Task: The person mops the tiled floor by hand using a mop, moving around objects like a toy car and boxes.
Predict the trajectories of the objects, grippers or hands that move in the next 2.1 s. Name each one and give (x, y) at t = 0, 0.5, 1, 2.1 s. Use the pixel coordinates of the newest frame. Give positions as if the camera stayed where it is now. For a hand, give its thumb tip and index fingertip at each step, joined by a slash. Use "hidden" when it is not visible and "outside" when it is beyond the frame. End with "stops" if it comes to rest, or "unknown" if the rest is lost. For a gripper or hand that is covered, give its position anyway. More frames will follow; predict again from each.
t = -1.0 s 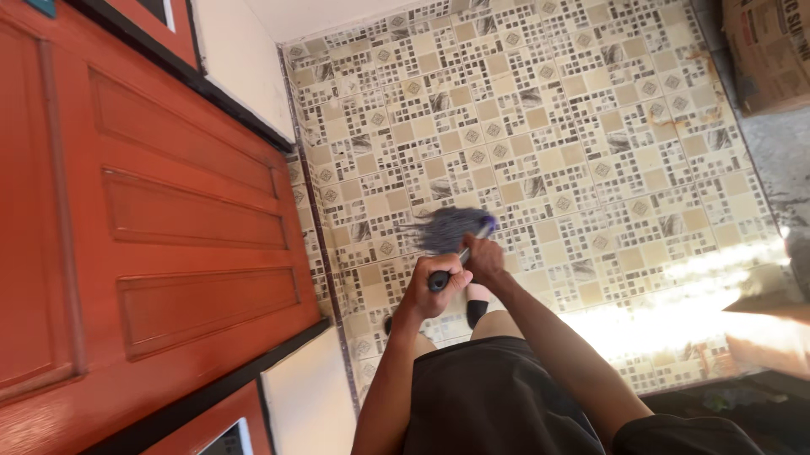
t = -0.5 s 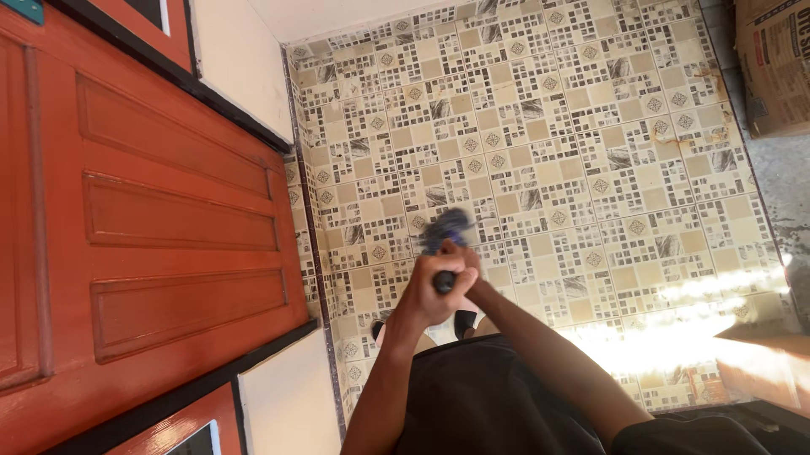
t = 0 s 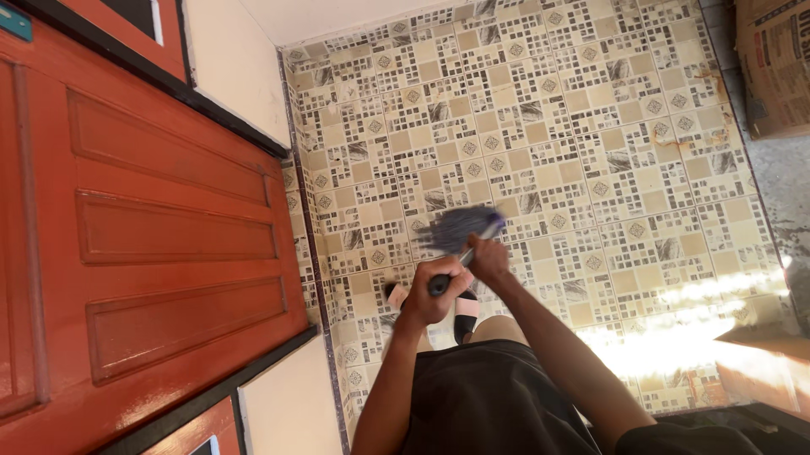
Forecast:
blue-gray string mop with black grip: (471, 252) (392, 231) (358, 230) (422, 195)
left hand: (468, 278)/(455, 287) (409, 252)/(396, 270) (350, 240)/(338, 257) (410, 200)/(396, 212)
right hand: (464, 251)/(471, 244) (385, 256)/(390, 245) (376, 246)/(387, 235) (429, 212)/(435, 198)

